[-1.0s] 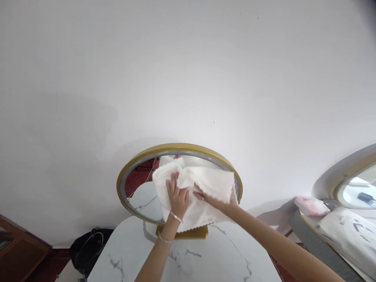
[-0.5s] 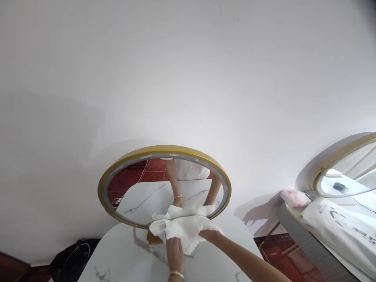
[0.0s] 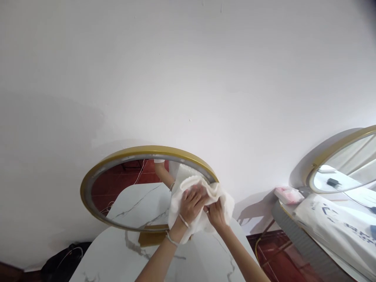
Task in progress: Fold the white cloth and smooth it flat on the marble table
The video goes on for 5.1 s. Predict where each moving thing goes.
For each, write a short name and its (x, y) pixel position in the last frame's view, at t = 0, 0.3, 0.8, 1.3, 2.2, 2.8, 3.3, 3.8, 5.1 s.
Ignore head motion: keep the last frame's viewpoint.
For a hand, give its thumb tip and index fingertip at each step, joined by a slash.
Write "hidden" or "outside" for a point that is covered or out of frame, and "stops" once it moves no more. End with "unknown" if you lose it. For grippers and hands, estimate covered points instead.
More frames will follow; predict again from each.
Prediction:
white cloth: (201, 205) (185, 174) (194, 181) (204, 232) outside outside outside outside (221, 231)
left hand: (200, 199)/(207, 194) (184, 170)/(188, 155) (198, 178)/(207, 165) (195, 245)/(206, 235) (186, 276)/(193, 266) outside outside outside (173, 213)/(173, 203)

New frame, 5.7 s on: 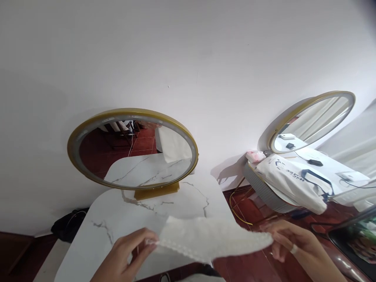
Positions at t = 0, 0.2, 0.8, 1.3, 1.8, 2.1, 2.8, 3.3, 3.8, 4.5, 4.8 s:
white cloth: (210, 237) (209, 247) (204, 228) (202, 223) (199, 209) (196, 204) (195, 202) (201, 198) (203, 200) (207, 221) (201, 203)
left hand: (155, 242)/(156, 248) (164, 227)/(164, 233) (174, 195)/(177, 195) (185, 203)/(186, 192) (187, 188)/(180, 184) (186, 178)/(183, 179) (188, 181)/(186, 178) (200, 195)/(197, 185) (192, 204)/(191, 193) (197, 232)/(197, 216) (194, 213)/(193, 201)
right hand: (270, 230)/(265, 231) (257, 212)/(254, 214) (215, 181)/(216, 183) (208, 188)/(208, 182) (195, 189)/(195, 180) (193, 180)/(195, 174) (189, 180)/(188, 175) (202, 181)/(202, 173) (210, 195)/(212, 184) (215, 221)/(217, 205) (209, 204)/(211, 192)

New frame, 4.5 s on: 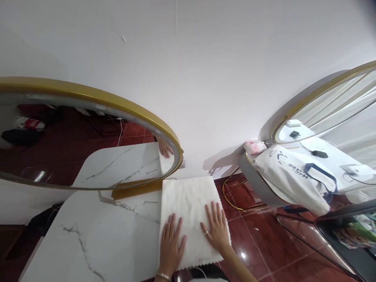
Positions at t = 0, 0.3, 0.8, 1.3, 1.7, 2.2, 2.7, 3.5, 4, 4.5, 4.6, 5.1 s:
white cloth: (193, 222) (189, 201) (188, 222) (185, 222) (172, 224) (163, 227) (135, 238) (135, 236) (96, 248) (98, 232) (102, 223) (97, 231)
left hand: (182, 233)/(182, 217) (181, 213)/(180, 200) (172, 225)/(172, 215) (166, 198)/(167, 189) (163, 202)/(158, 190) (170, 199)/(169, 186) (148, 205)/(145, 192) (154, 206)/(156, 193) (116, 214)/(121, 201) (101, 201)/(99, 192) (101, 195)/(100, 187) (101, 205)/(101, 195)
right hand: (202, 220)/(206, 204) (198, 201)/(201, 188) (200, 226)/(200, 213) (191, 238)/(192, 216) (174, 256)/(175, 225) (165, 264)/(165, 232) outside/(132, 253) outside/(132, 248) (93, 281)/(95, 251) (106, 206)/(111, 190) (107, 198)/(116, 185) (104, 204)/(110, 191)

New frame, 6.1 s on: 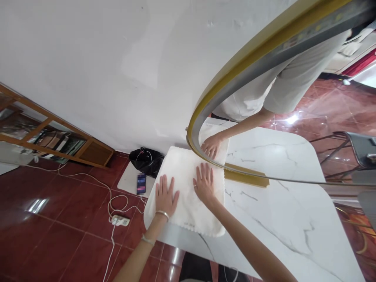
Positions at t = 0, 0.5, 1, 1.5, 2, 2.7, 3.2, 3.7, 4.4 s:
white cloth: (187, 190) (180, 182) (187, 217) (214, 212) (194, 214) (252, 228) (300, 264) hidden outside
left hand: (176, 191)/(173, 177) (166, 183)/(163, 172) (172, 220)/(171, 207) (199, 208)/(200, 195) (180, 214)/(179, 202) (227, 206)/(221, 192) (339, 246)/(323, 228) unknown
right hand: (194, 178)/(196, 168) (181, 172)/(181, 163) (181, 249)/(179, 219) (208, 200)/(212, 183) (187, 203)/(190, 185) (239, 224)/(245, 207) (274, 245)/(296, 234) unknown

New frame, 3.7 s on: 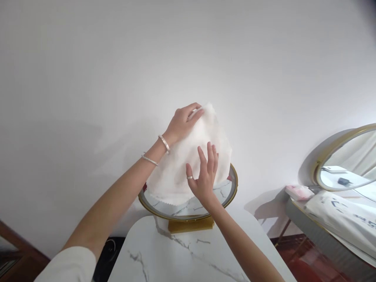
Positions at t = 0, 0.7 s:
white cloth: (189, 159) (195, 171)
left hand: (201, 113)/(200, 118) (189, 136)/(196, 135)
right hand: (192, 165)/(201, 147) (201, 162)/(206, 148)

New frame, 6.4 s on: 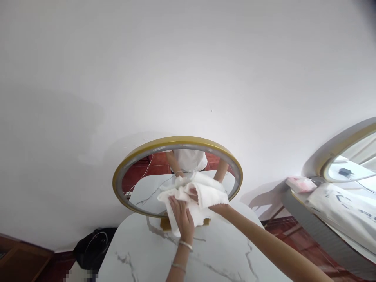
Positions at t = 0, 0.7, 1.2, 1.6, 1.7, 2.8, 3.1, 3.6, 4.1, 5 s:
white cloth: (194, 204) (220, 187) (203, 222) (213, 183) (213, 178) (192, 234) (195, 239) (214, 271) outside outside
left hand: (185, 209)/(182, 196) (228, 182)/(241, 174) (197, 221)/(206, 213) (202, 185)/(207, 177) (198, 176)/(204, 167) (177, 251)/(182, 237) (191, 252)/(189, 237) (212, 263)/(216, 259) outside outside

